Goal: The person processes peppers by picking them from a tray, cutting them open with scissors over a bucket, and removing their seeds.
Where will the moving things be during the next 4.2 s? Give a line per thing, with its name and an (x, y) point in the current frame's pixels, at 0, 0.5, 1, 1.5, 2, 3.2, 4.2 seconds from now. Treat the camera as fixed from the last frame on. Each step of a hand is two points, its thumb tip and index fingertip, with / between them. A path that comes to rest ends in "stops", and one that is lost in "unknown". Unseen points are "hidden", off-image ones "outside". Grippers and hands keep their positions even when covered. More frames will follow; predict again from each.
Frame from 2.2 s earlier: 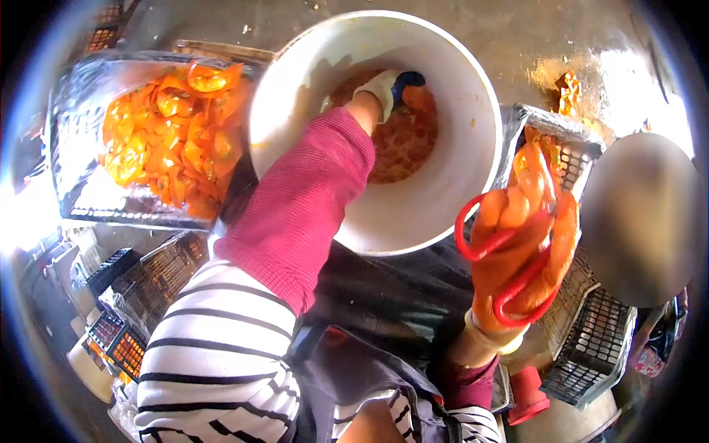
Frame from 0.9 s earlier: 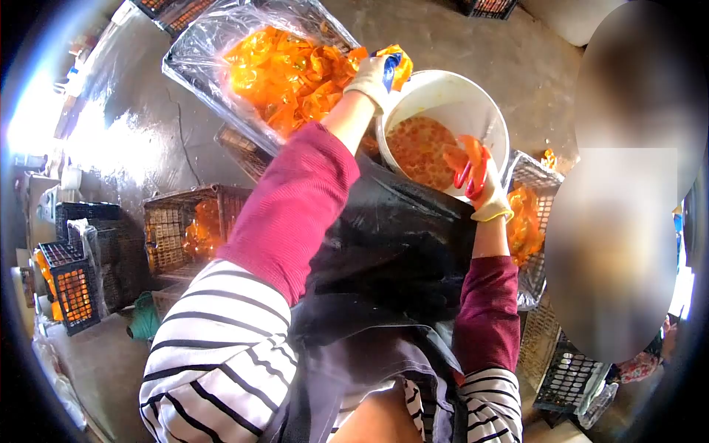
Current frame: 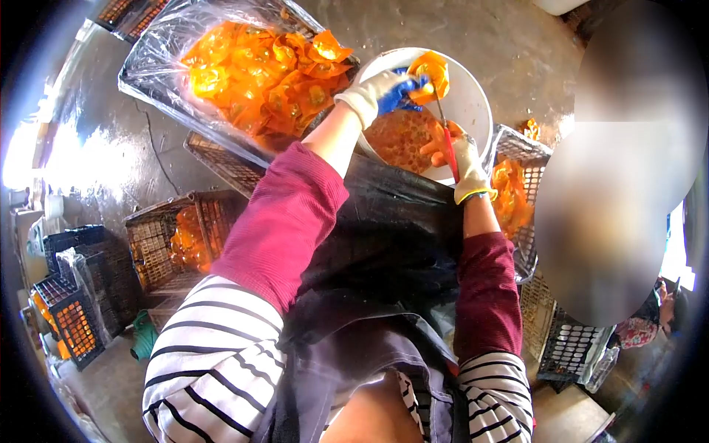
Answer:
red-handled scissors: (446, 135) (445, 130) (444, 131) (447, 126) (440, 131) (492, 148) (430, 138)
orange pepper packet: (430, 78) (436, 90) (429, 94) (427, 83) (427, 88) hidden hidden
orange pepper packet: hidden hidden hidden hidden hidden (310, 103) (321, 30)
left hand: (423, 74)/(426, 77) (420, 92)/(414, 94) (412, 91)/(409, 91) (406, 62)/(407, 57) (416, 84)/(417, 86) (311, 78)/(315, 76) (328, 31)/(330, 16)
right hand: (436, 122)/(432, 125) (435, 120)/(436, 116) (435, 130)/(434, 124) (437, 122)/(431, 121) (434, 123)/(427, 123) (514, 132)/(494, 114) (425, 120)/(416, 117)

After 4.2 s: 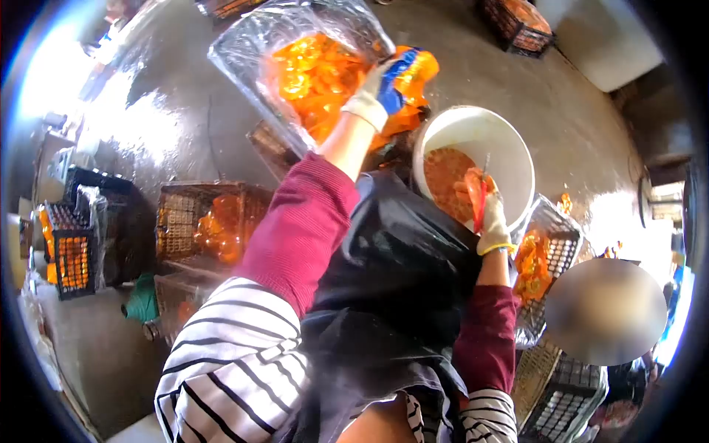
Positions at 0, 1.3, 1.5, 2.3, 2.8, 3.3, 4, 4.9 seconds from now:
red-handled scissors: (481, 194) (500, 194) (499, 201) (491, 197) (491, 191) (481, 189) (494, 191) (491, 188)
orange pepper packet: (414, 73) (470, 114) (337, 85) hidden hidden hidden hidden hidden
orange pepper packet: hidden hidden hidden hidden (396, 97) (405, 86) (487, 137) (489, 138)
left hand: (420, 76)/(425, 63) (486, 121)/(485, 115) (349, 95)/(344, 86) (400, 134)/(394, 105) (395, 99)/(392, 95) (396, 80)/(396, 83) (477, 117)/(480, 119) (477, 143)/(474, 127)
right hand: (481, 177)/(472, 172) (499, 183)/(491, 178) (504, 190)/(492, 180) (492, 186)/(484, 181) (495, 187)/(488, 177) (479, 184)/(474, 175) (491, 181)/(486, 176) (486, 179)/(483, 177)

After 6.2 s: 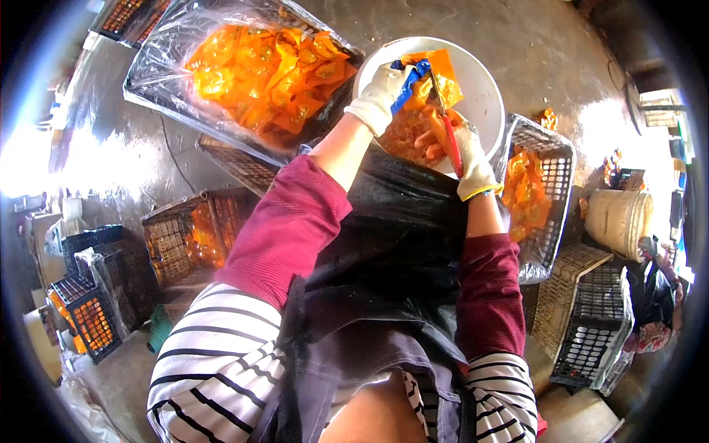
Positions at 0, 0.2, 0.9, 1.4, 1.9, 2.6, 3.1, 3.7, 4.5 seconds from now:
red-handled scissors: (446, 125) (447, 125) (454, 126) (445, 125) (451, 120) (477, 123) (536, 156) (491, 122) (469, 117)
orange pepper packet: (433, 80) (435, 80) (446, 80) (437, 77) (443, 76) (472, 73) (574, 179) hidden hidden
left hand: (422, 69)/(413, 62) (418, 68)/(415, 66) (436, 80)/(439, 86) (425, 71)/(434, 79) (432, 89)/(424, 77) (470, 83)/(468, 82) (420, 87)/(431, 81) (304, 63)/(291, 69) (222, 50)/(237, 48)
right hand: (431, 115)/(428, 116) (430, 115)/(429, 116) (443, 117)/(440, 108) (443, 114)/(439, 104) (445, 118)/(445, 107) (469, 105)/(453, 109) (564, 152)/(548, 123) (514, 100)/(489, 86) (462, 99)/(444, 98)

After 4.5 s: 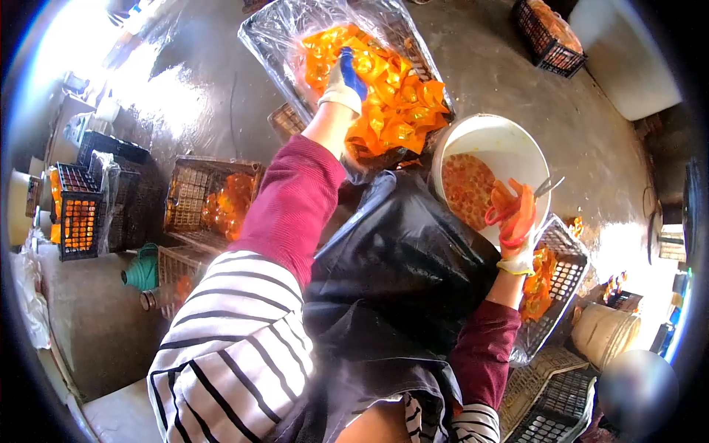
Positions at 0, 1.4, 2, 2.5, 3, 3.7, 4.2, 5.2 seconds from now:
red-handled scissors: (527, 205) (504, 195) (502, 196) (505, 199) (513, 197) (538, 228) (495, 213) (497, 197)
orange pepper packet: (347, 53) (513, 149) (511, 161) (511, 159) (519, 159) hidden hidden hidden
orange pepper packet: hidden hidden hidden hidden hidden hidden (413, 90) (496, 150)
left hand: (347, 48)/(358, 52) (503, 150)/(500, 154) (495, 154)/(493, 149) (505, 153)/(502, 147) (510, 163)/(511, 141) (395, 119)/(384, 108) (416, 96)/(412, 89) (484, 149)/(479, 151)
right hand: (530, 189)/(513, 182) (499, 188)/(501, 180) (501, 189)/(503, 180) (500, 191)/(501, 183) (516, 194)/(514, 188) (565, 218)/(547, 193) (493, 185)/(486, 179) (490, 188)/(490, 182)

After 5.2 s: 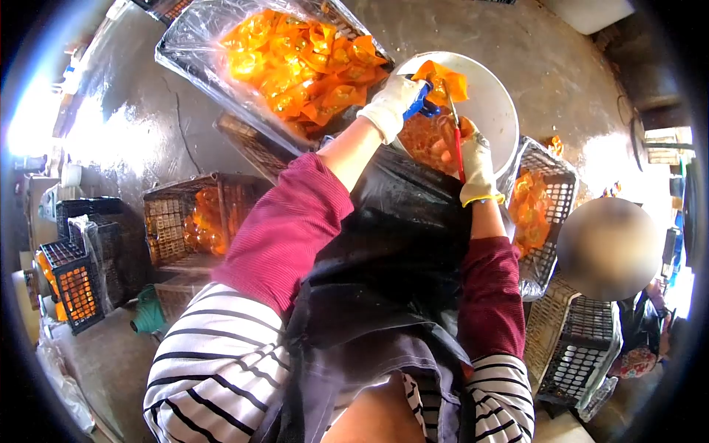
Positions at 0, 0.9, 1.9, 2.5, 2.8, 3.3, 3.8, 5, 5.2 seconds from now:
red-handled scissors: (456, 131) (467, 130) (467, 146) (457, 134) (452, 130) (454, 131) (456, 132) (496, 145) (524, 156)
orange pepper packet: hidden hidden (354, 65) (435, 82) (430, 88) (439, 86) (438, 88) (520, 92) (552, 157)
left hand: (428, 86)/(425, 90) (447, 88)/(441, 83) (338, 58)/(343, 67) (432, 91)/(434, 87) (421, 86)/(430, 94) (433, 73)/(438, 74) (429, 82)/(425, 80) (374, 72)/(370, 70) (331, 80)/(321, 66)
right hand: (446, 123)/(446, 118) (462, 123)/(459, 121) (463, 111)/(448, 105) (446, 125)/(447, 117) (445, 127)/(446, 119) (440, 125)/(437, 119) (446, 129)/(442, 124) (500, 124)/(489, 117) (548, 145)/(528, 122)

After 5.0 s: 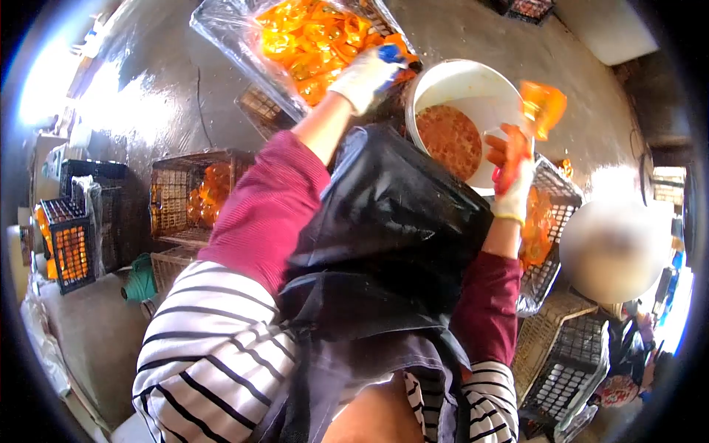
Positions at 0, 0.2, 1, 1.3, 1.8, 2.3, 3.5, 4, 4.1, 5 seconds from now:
red-handled scissors: (513, 155) (538, 169) (550, 177) (492, 152) (477, 140) (479, 136) (487, 139) (541, 180) (542, 178) (472, 146)
orange pepper packet: (542, 109) (564, 174) hidden hidden hidden hidden hidden hidden hidden hidden
orange pepper packet: hidden hidden (365, 66) (361, 41) (475, 86) (471, 91) (478, 96) (572, 198) hidden hidden
orange pepper packet: hidden hidden hidden hidden hidden hidden hidden (363, 98) (365, 97) (442, 69)
left hand: (406, 70)/(402, 67) (361, 72)/(353, 57) (361, 68)/(359, 67) (354, 54)/(356, 34) (464, 69)/(462, 73) (457, 88)/(454, 81) (463, 91)/(462, 79) (367, 106)/(360, 79) (364, 110)/(363, 87) (435, 44)/(444, 46)
right hand: (520, 136)/(510, 128) (562, 162)/(545, 138) (577, 173)/(561, 146) (500, 131)/(493, 120) (468, 131)/(462, 126) (473, 128)/(473, 122) (487, 136)/(490, 127) (568, 174)/(548, 145) (570, 180)/(552, 147) (458, 137)/(454, 132)

